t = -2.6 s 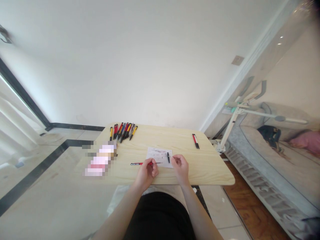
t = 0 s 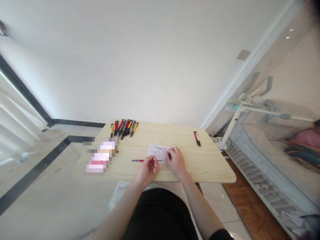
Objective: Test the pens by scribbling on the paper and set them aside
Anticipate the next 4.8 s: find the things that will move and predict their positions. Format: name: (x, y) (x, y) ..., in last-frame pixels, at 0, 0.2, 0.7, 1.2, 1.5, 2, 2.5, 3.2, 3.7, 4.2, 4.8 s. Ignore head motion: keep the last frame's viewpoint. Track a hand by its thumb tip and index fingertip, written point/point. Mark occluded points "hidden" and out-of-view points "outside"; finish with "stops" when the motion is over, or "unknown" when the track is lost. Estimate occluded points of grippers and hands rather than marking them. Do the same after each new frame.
thin ink refill: (158, 161) (159, 160) (159, 160) (160, 160) (159, 160) (160, 160) (163, 160) (171, 158) (168, 150) (165, 151) (163, 153)
right hand: (169, 155)/(167, 155) (170, 154)/(168, 155) (174, 151)/(172, 149) (162, 162)/(160, 159) (161, 162)/(160, 161) (163, 161)/(162, 163) (168, 161)/(167, 162) (179, 160)/(177, 161) (175, 154)/(174, 155) (170, 154)/(171, 157) (167, 157)/(168, 159)

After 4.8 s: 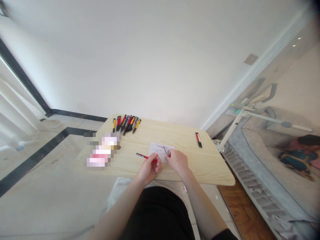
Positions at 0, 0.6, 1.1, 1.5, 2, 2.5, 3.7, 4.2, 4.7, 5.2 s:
red pen barrel: (145, 157) (145, 156) (145, 156) (146, 156) (146, 155) (149, 153) (148, 149) (153, 152) (159, 155) (162, 148)
left hand: (157, 154)/(158, 160) (157, 154)/(157, 161) (157, 154)/(157, 161) (157, 153)/(156, 161) (157, 154)/(155, 162) (159, 153)/(157, 159) (158, 149)/(156, 156) (159, 152)/(159, 154) (161, 158)/(161, 156) (162, 154)/(162, 153)
right hand: (169, 156)/(170, 158) (168, 157)/(169, 159) (168, 155)/(170, 160) (178, 156)/(178, 162) (179, 158)/(179, 165) (179, 155)/(177, 160) (158, 161)/(157, 157) (161, 159)/(159, 156) (159, 161)/(160, 157) (162, 152)/(160, 152)

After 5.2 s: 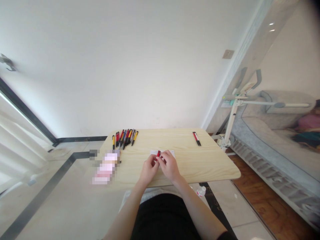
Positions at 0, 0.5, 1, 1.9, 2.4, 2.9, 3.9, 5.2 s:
red pen barrel: (158, 155) (145, 151) (149, 152) (151, 153) (149, 153) (146, 153) (148, 152) (156, 155)
left hand: (159, 161)/(160, 159) (152, 156)/(152, 153) (154, 156)/(154, 155) (156, 157)/(156, 157) (154, 156)/(154, 156) (153, 156)/(153, 157) (156, 158)/(156, 160) (154, 159)/(151, 162)
right hand: (159, 158)/(157, 158) (156, 162)/(156, 157) (156, 160)/(155, 158) (157, 160)/(156, 158) (158, 160)/(157, 160) (167, 157)/(165, 156) (163, 159)/(164, 159) (174, 162)/(172, 159)

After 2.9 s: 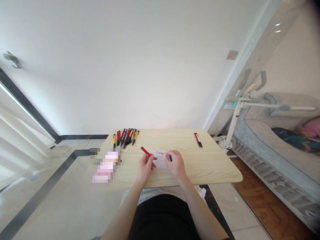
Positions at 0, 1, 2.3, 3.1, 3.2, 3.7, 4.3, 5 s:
red pen barrel: (147, 153) (149, 152) (157, 155) (158, 160) stops
left hand: (154, 156)/(154, 157) (156, 158)/(157, 160) (155, 159)/(152, 162) (154, 162)/(153, 155) stops
right hand: (167, 157)/(166, 156) (164, 159)/(164, 159) (175, 162)/(173, 160) stops

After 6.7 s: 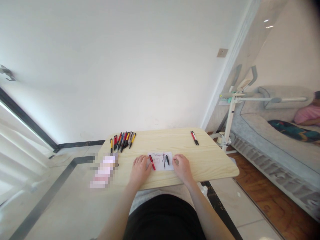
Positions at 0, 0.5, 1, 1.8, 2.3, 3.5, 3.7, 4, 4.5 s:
red pen barrel: (152, 163) (152, 163) (153, 162) (149, 162) (147, 157) (143, 154) (143, 154) (144, 153) (148, 151)
left hand: (151, 164)/(151, 158) (153, 161)/(151, 156) (153, 161)/(151, 157) (151, 159)/(151, 153) (147, 155)/(146, 150) (142, 155)/(142, 156) (141, 155)/(142, 157) (143, 155)/(143, 158) (147, 157)/(147, 157)
right hand: (175, 160)/(173, 160) (174, 162)/(173, 160) (173, 162)/(172, 160) (173, 162)/(172, 161) (174, 161)/(172, 159) (160, 161)/(159, 162) (161, 160)/(160, 161) (165, 159)/(164, 158) (172, 157)/(171, 157)

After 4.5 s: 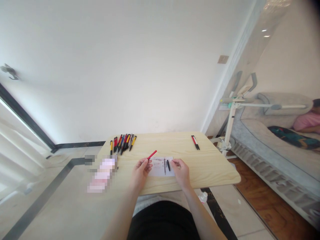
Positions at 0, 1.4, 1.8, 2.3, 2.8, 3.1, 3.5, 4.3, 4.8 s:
red pen barrel: (151, 155) (153, 163) (154, 163) (155, 162) (151, 162) (147, 162) (140, 164) (146, 165) (145, 165)
right hand: (173, 162)/(172, 161) (166, 165)/(166, 164) (165, 164)/(165, 163) (165, 162)/(163, 160) (161, 165)/(157, 163) (162, 167)/(159, 163) (172, 166)/(170, 163) (168, 168)/(164, 167) (164, 171)/(166, 173)

